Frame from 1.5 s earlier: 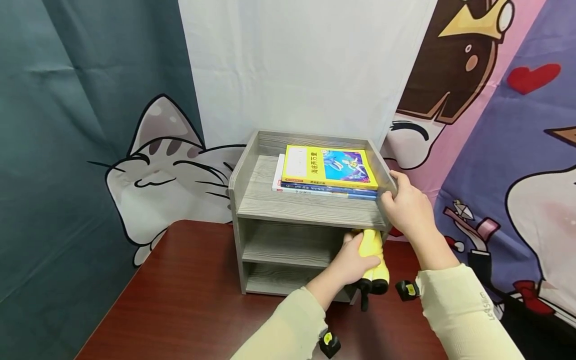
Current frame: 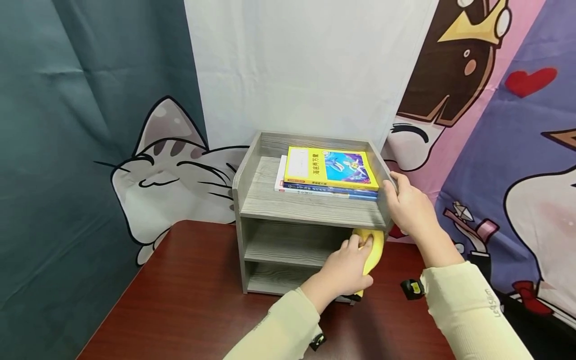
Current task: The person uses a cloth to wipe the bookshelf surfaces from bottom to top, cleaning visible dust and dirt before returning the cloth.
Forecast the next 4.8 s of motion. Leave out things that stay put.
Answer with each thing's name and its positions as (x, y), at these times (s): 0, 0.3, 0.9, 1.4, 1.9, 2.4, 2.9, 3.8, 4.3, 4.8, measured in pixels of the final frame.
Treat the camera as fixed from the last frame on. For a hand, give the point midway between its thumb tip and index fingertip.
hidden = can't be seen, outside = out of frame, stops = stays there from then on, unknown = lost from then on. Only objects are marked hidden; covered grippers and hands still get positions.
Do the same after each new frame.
yellow cleaning cloth with black trim: (373, 254) (361, 265) (368, 205) (382, 213) (382, 210) (383, 222) (384, 206) (381, 202) (371, 201) (346, 196)
left hand: (371, 257) (364, 255) (365, 189) (384, 201) (384, 197) (388, 208) (384, 193) (384, 222) (377, 224) (345, 217)

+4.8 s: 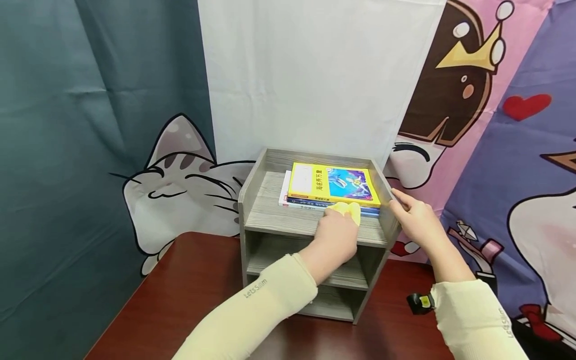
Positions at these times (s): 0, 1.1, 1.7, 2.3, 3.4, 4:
yellow cleaning cloth with black trim: (347, 210) (271, 200) (253, 205) (252, 191) (256, 196) (259, 181)
left hand: (347, 230) (273, 219) (269, 208) (271, 198) (274, 215) (280, 192)

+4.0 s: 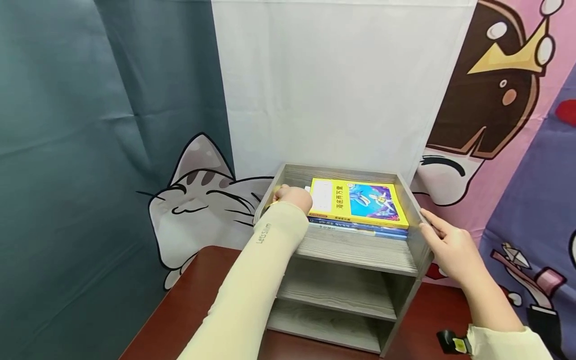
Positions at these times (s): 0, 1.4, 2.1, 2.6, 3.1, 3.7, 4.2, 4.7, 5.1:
yellow cleaning cloth with black trim: (275, 198) (273, 204) (262, 224) (273, 202) (279, 191) (279, 187) (281, 184) (300, 166) (281, 186)
left hand: (297, 210) (295, 214) (285, 239) (291, 209) (295, 194) (298, 193) (299, 183) (299, 172) (300, 185)

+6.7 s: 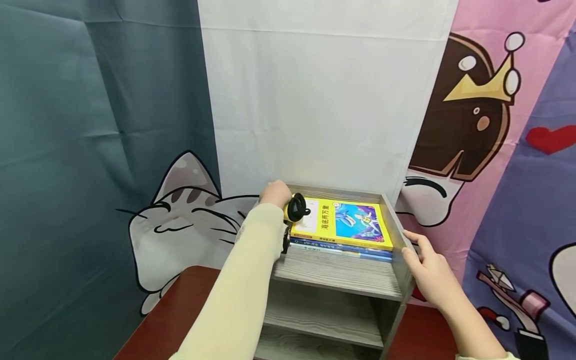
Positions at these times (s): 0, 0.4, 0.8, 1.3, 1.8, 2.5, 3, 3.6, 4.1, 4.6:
yellow cleaning cloth with black trim: (293, 206) (291, 195) (297, 189) (332, 198) (355, 206) (377, 217) (386, 248) (387, 273) (376, 316) (296, 347)
left hand: (285, 199) (282, 185) (288, 179) (322, 186) (352, 197) (381, 203) (394, 233) (396, 261) (382, 302) (300, 342)
right hand: (405, 238) (404, 239) (405, 239) (405, 239) (405, 238) (412, 237) (413, 237) (412, 234) stops

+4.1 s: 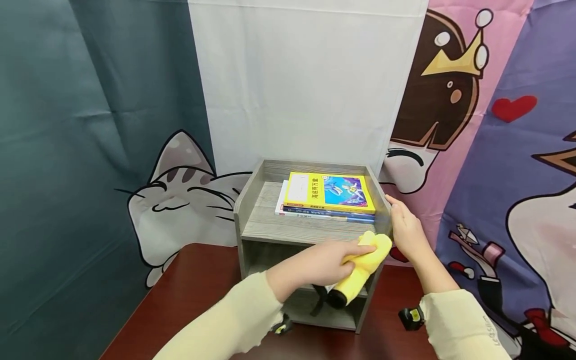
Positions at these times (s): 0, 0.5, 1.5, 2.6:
yellow cleaning cloth with black trim: (359, 268) (292, 297) (209, 304) (234, 290)
left hand: (364, 256) (295, 293) (212, 298) (238, 297)
right hand: (391, 199) (393, 198) (400, 217) (401, 268)

